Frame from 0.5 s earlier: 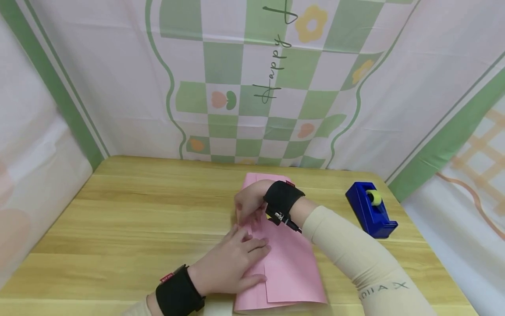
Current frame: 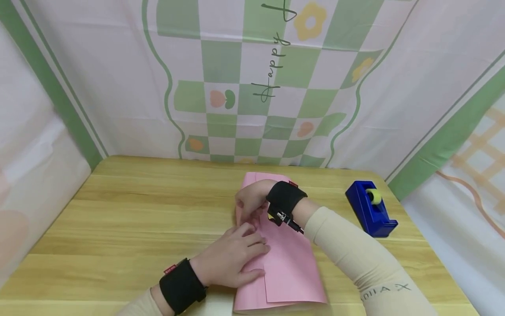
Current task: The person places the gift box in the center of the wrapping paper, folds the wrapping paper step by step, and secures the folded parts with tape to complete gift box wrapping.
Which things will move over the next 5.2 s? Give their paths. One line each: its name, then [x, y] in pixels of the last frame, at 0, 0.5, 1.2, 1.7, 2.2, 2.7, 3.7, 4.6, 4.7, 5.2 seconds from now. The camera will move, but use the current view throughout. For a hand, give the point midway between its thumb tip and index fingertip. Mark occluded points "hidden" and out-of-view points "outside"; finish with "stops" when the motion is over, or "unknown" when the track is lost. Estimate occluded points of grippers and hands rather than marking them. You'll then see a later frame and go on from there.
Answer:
gift box in pink wrapping paper: [273, 234] [274, 234] [274, 233] [273, 233] [276, 237] [276, 239] [276, 235] [276, 237] [276, 235] [273, 216]
strip of clear tape: [249, 225] [257, 224] [264, 226] [263, 226] [285, 230] stops
left hand: [274, 264] [275, 265] [275, 265] [275, 264] [276, 268] [273, 261] [265, 236] [274, 249] [273, 247] [272, 229]
right hand: [255, 227] [262, 219] [272, 220] [275, 220] unknown

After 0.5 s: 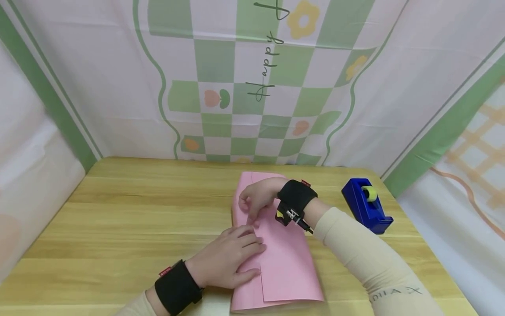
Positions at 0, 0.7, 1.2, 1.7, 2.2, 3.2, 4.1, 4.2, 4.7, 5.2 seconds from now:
gift box in pink wrapping paper: [270, 233] [270, 232] [269, 233] [272, 236] [272, 238] [272, 234] [272, 236] [272, 234] [269, 215] [270, 214]
strip of clear tape: [249, 224] [257, 226] [255, 225] [279, 229] stops
left hand: [271, 264] [271, 264] [271, 263] [272, 267] [270, 260] [261, 235] [270, 248] [269, 246] [268, 228] [271, 241]
right hand: [258, 219] [268, 219] [271, 219] unknown

